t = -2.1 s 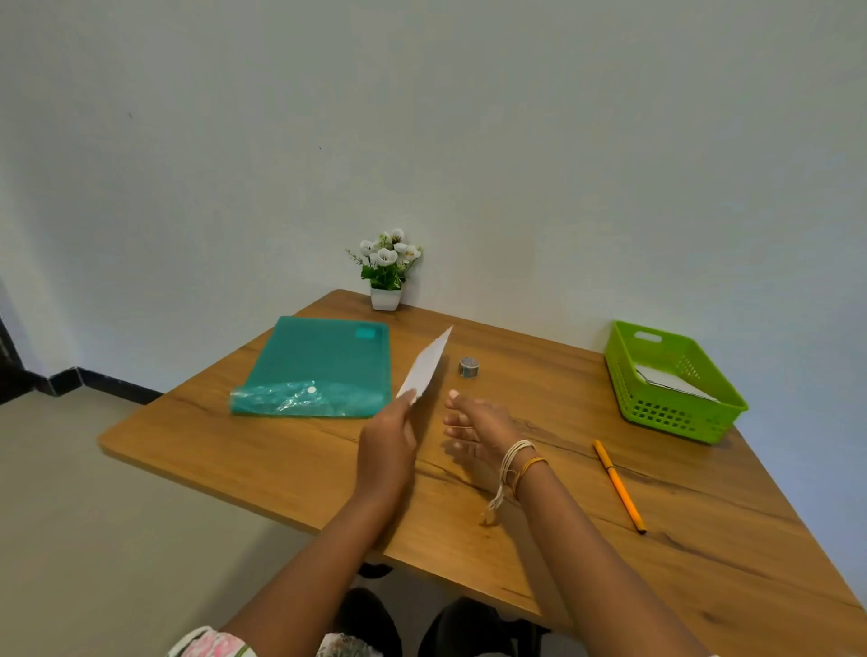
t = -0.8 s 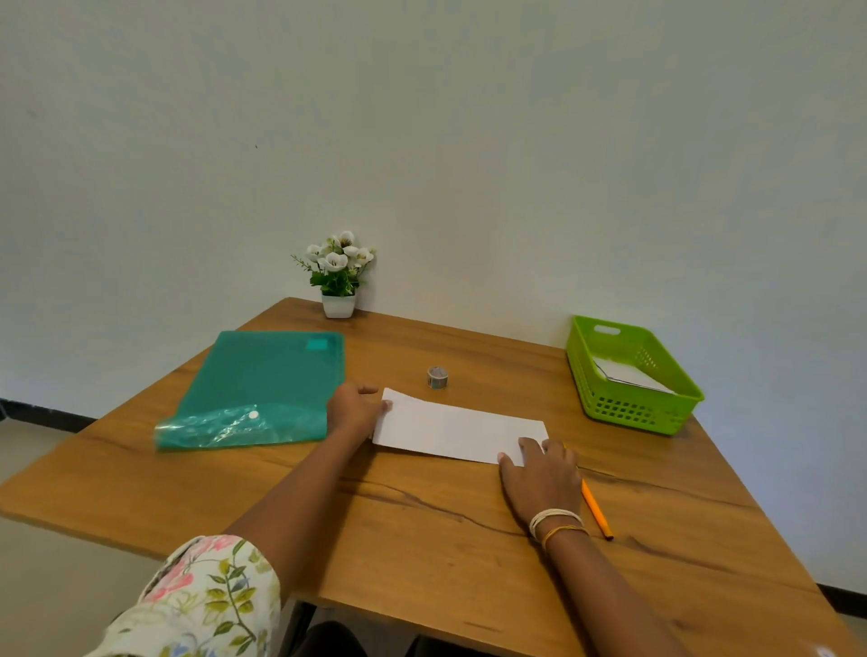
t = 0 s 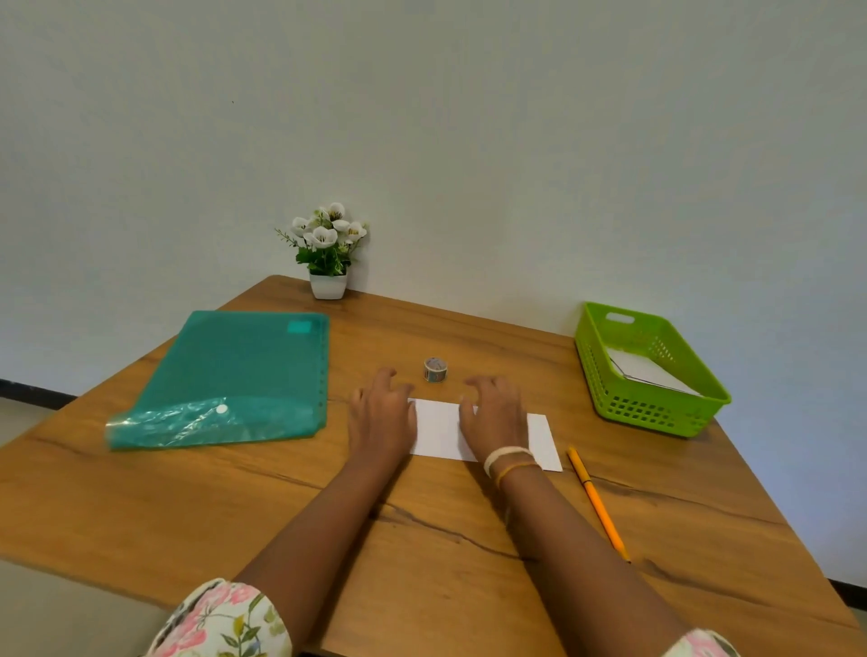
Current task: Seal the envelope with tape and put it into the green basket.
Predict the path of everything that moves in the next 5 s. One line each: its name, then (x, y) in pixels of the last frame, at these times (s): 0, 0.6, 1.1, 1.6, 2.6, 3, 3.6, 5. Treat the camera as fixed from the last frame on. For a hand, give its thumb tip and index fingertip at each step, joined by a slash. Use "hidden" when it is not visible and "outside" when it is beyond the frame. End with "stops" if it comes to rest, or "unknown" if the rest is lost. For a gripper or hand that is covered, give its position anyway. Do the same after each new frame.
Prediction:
small patterned tape roll: (435, 368) (450, 379) (448, 399) (440, 405) (444, 382) (442, 384) stops
small piece of patterned tape: hidden hidden hidden hidden (489, 386) (515, 409) stops
left hand: (407, 403)/(408, 388) (432, 392)/(431, 349) (434, 394)/(451, 383) (433, 398)/(446, 391) (439, 369)/(445, 364) (464, 374)/(464, 355) (507, 429)/(502, 403) (505, 428)/(511, 406)
right hand: (466, 394)/(469, 378) (450, 384)/(446, 393) (452, 410)/(452, 385) (451, 409)/(449, 395) (493, 390)/(494, 388) (523, 413)/(520, 412) (517, 427)/(515, 424) (511, 439)/(514, 412)

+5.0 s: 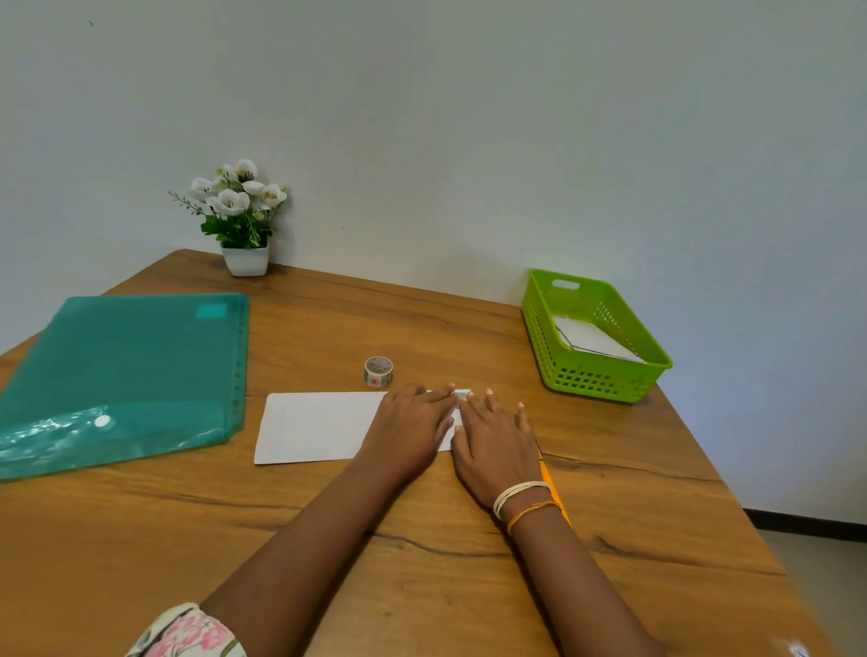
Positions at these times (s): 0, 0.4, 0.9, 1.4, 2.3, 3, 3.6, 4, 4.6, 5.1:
white envelope: (355, 425) (355, 425) (349, 452) (407, 475) (551, 357) (596, 337) stops
small patterned tape roll: (378, 371) (378, 371) (378, 371) (378, 371) (378, 371) (378, 371) (378, 371) (378, 371) (410, 365) (467, 347)
orange pen: (553, 490) (553, 490) (553, 490) (553, 490) (553, 490) (553, 490) (553, 490) (542, 484) (497, 384) (507, 360)
small piece of patterned tape: (462, 394) (462, 394) (452, 402) (437, 377) (547, 303) hidden hidden hidden hidden hidden
left hand: (452, 412)/(458, 387) (450, 412)/(459, 389) (436, 440)/(392, 402) (431, 420)/(395, 420) (540, 409)/(530, 407) (589, 351)/(581, 340) (570, 350)/(555, 337) (469, 420)/(476, 410) (408, 370)/(397, 352) (462, 356)/(450, 330)
right hand: (459, 424)/(461, 393) (456, 426)/(460, 397) (468, 433)/(462, 414) (460, 440)/(476, 412) (587, 371)/(573, 358) (624, 357)/(631, 348) (636, 353)/(634, 344) (519, 458)/(533, 457) (492, 385)/(501, 381) (505, 360)/(513, 361)

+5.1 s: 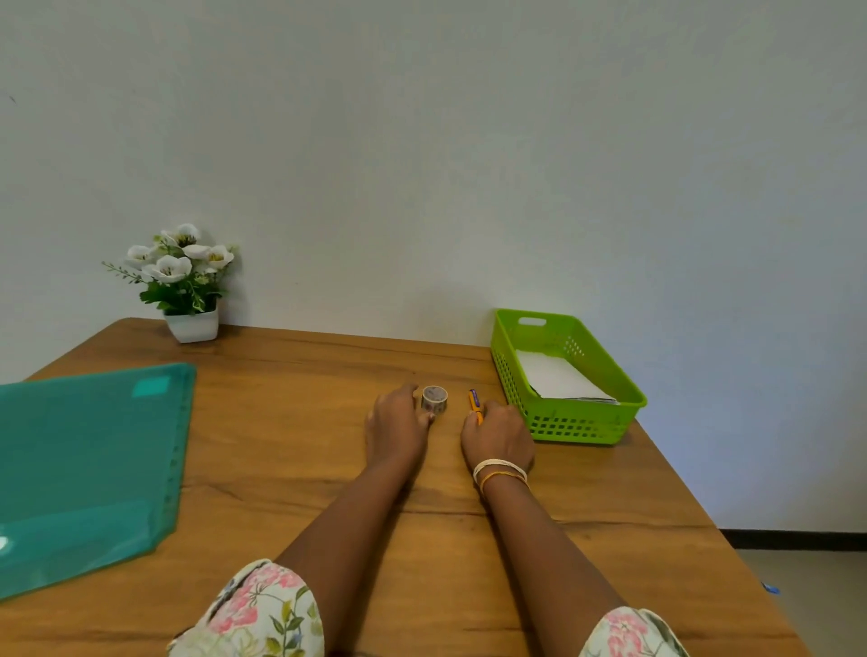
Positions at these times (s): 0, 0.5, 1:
orange pen: (477, 410) (474, 435) (474, 435)
teal plastic folder: (79, 471) (79, 471) (116, 457)
left hand: (429, 409)/(415, 382) (317, 478)/(305, 432) (180, 550)/(166, 512)
right hand: (475, 410)/(484, 409) (428, 497)/(433, 473) (395, 516)/(399, 500)

